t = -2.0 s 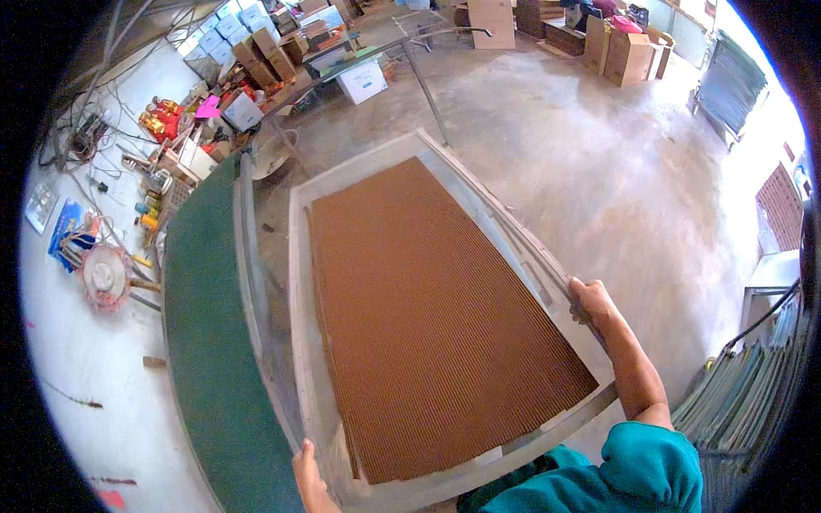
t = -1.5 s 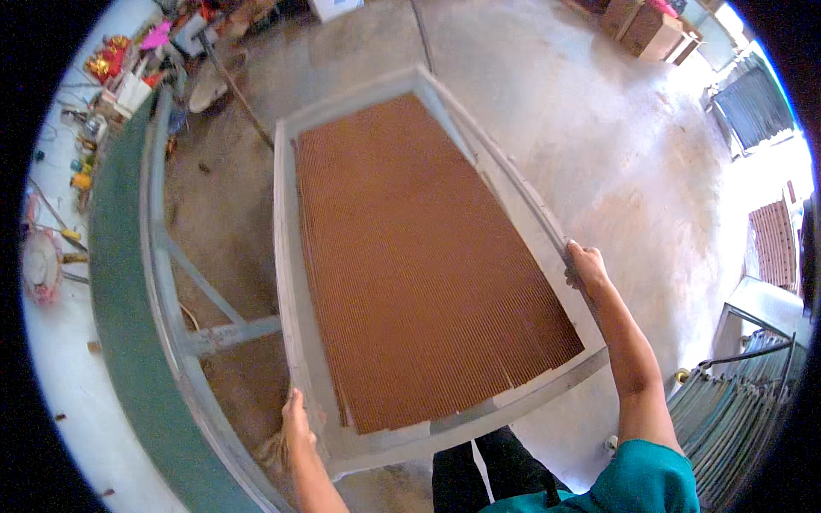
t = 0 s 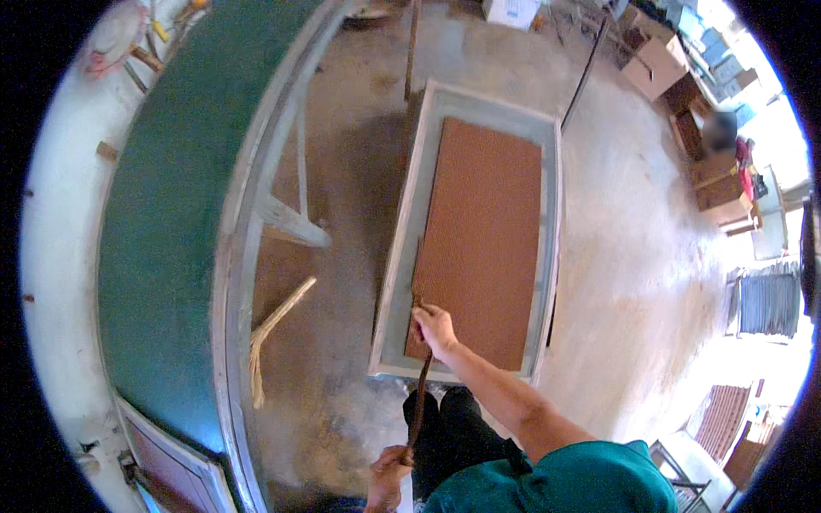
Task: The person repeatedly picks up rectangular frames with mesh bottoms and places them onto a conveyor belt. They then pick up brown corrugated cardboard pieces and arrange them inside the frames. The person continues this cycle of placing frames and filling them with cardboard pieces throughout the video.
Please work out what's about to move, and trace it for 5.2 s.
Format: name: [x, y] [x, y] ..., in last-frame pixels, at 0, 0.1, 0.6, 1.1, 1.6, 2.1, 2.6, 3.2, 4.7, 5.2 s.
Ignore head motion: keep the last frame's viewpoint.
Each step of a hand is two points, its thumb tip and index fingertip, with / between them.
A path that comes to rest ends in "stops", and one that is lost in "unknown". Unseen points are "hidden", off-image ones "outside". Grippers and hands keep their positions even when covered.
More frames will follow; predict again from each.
long thin brown strip: [422, 372] [415, 405] outside outside hidden hidden hidden hidden hidden hidden
left hand: [413, 464]/[412, 446] [392, 470]/[387, 454] outside outside outside outside outside outside outside outside
right hand: [415, 307]/[415, 319] [404, 347]/[412, 356] outside outside outside outside outside outside outside outside

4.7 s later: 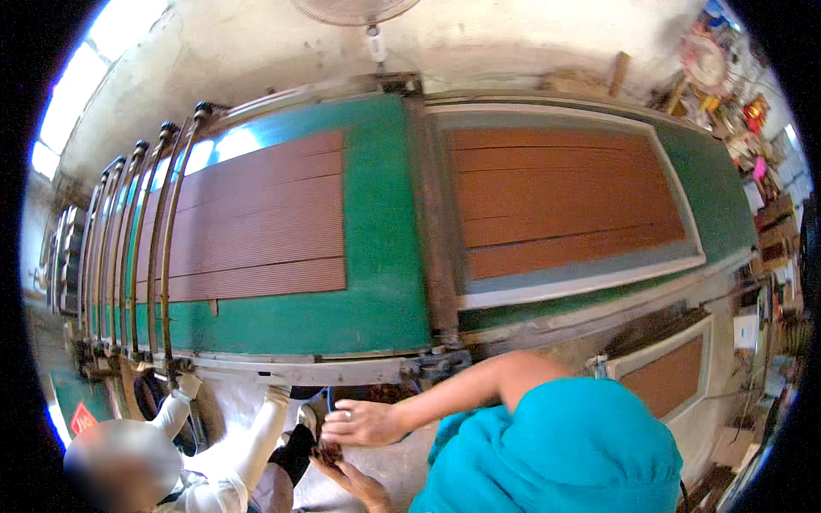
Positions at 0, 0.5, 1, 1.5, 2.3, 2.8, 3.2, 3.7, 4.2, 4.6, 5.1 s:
gray mesh tray with brown ribbed sheet: [564, 195] [564, 195] [564, 195] [598, 198] [649, 296] [680, 355] [700, 390] [689, 398] [662, 385] [669, 380] [669, 380]
left hand: [344, 457]/[313, 452] [377, 384]/[377, 377] [483, 127]/[471, 115] [492, 97]/[474, 105] [591, 234]/[574, 241] [654, 294]/[640, 288] [702, 314]/[694, 313] [683, 326]/[674, 329] [629, 342]/[614, 337] [592, 376]/[584, 361] [540, 391]/[529, 394]
right hand: [351, 442]/[336, 434] [505, 350]/[507, 357] [522, 311]/[512, 320] [562, 302]/[552, 325] [668, 418]/[653, 420] [667, 465]/[656, 465] [682, 471]/[674, 473] [666, 466]/[660, 467] [619, 454]/[609, 462] [565, 479]/[561, 485] [594, 433]/[590, 435]

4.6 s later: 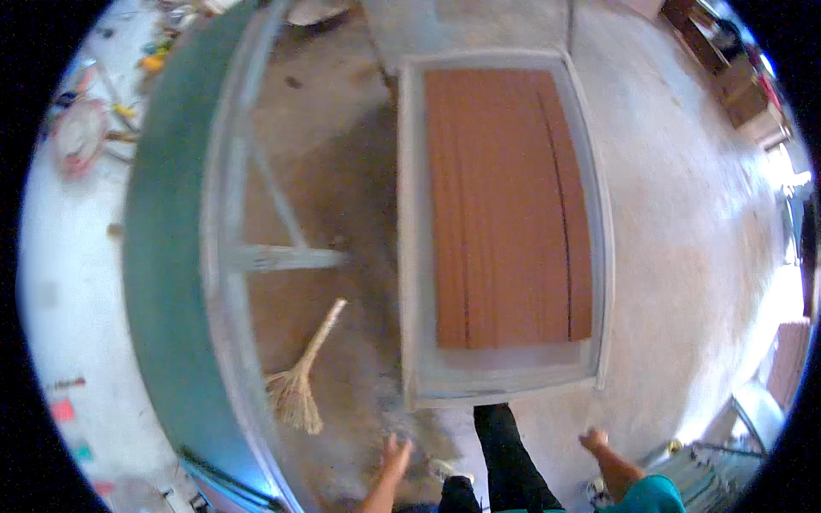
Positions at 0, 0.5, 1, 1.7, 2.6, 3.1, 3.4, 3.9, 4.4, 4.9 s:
left hand: [410, 442]/[394, 436] outside outside outside outside outside outside outside outside outside
right hand: [577, 439]/[587, 435] [521, 411]/[525, 406] [407, 481]/[417, 477] outside outside outside outside outside outside outside

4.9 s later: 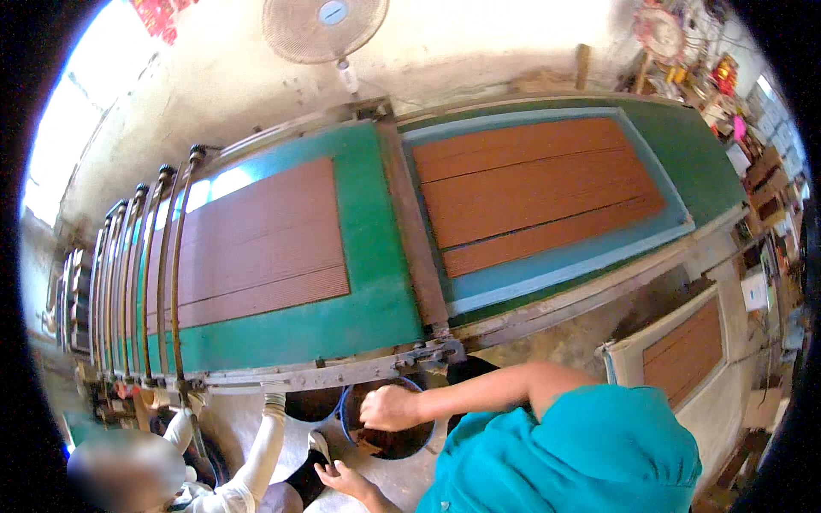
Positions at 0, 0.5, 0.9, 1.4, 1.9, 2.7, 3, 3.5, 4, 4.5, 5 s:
blue mesh tray with brown ribbed sheet: [541, 195] [541, 195] [541, 195] [583, 182] [636, 220] [702, 320] [728, 348] [730, 361] [698, 353] [701, 344] [701, 344]
left hand: [335, 464]/[314, 464] [414, 299]/[399, 283] [445, 133]/[436, 121] [473, 117]/[457, 125] [528, 146]/[522, 163] [630, 217]/[618, 227] [690, 261]/[680, 265] [683, 299]/[673, 302] [625, 323]/[610, 322] [599, 348]/[579, 349] [528, 420]/[516, 419]
right hand: [374, 428]/[377, 419] [553, 314]/[547, 324] [505, 307]/[493, 322] [580, 290]/[570, 303] [680, 333]/[664, 342] [697, 422]/[685, 427] [714, 431]/[704, 436] [699, 440]/[691, 443] [643, 434]/[635, 446] [598, 465]/[589, 471] [636, 410]/[633, 417]

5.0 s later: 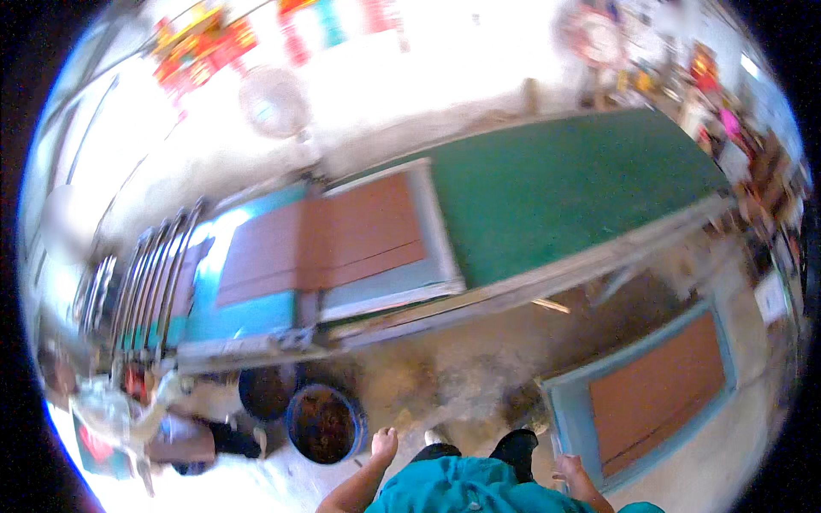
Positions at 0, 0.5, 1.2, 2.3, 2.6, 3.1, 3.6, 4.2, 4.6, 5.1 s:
bunch of brown ribbed offcuts: hidden [187, 263] [187, 263] [217, 248] [234, 227] [234, 227] [234, 227] [274, 223] [267, 272] [244, 379]
left hand: [393, 432]/[390, 431] [371, 495]/[370, 496] [338, 449]/[340, 452] [231, 345]/[239, 352] [238, 319]/[246, 327] [248, 306]/[256, 316] [263, 303]/[268, 314] [276, 290]/[283, 302] [286, 297]/[298, 296] [243, 412]/[254, 418]
right hand: [561, 454]/[558, 462] [490, 384]/[493, 388] [376, 318]/[381, 323] [232, 320]/[226, 313] [230, 293]/[227, 286] [229, 273]/[227, 269] [246, 262]/[242, 253] [273, 218]/[278, 211] [284, 295]/[290, 295] [289, 245]/[294, 243]

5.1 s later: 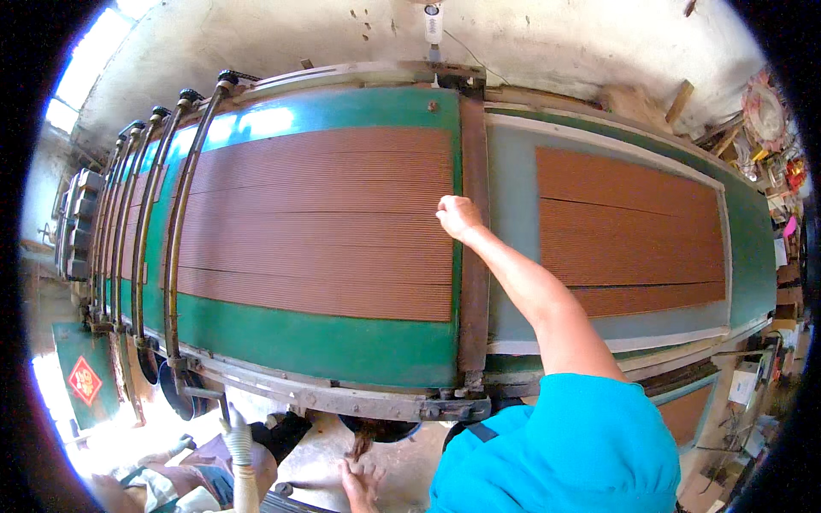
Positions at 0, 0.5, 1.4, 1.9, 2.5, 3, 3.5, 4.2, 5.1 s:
gray mesh tray with brown ribbed sheet: [622, 233] [622, 233] [622, 233] [653, 241] [672, 323] [662, 398] [676, 447] [661, 443] [660, 434]
left hand: [344, 462]/[352, 459] [398, 464]/[397, 455] [580, 164]/[574, 143] [602, 132]/[579, 126] [654, 258]/[636, 268] [662, 367]/[647, 354] [706, 394]/[694, 392] [664, 412]/[652, 407] [556, 442]/[541, 434]
right hand: [436, 212]/[442, 210] [365, 481]/[355, 482] [588, 343]/[574, 346] [629, 355]/[615, 360] [676, 448]/[662, 451] [645, 506]/[631, 507] outside [620, 508]/[611, 509] [589, 482]/[587, 482]

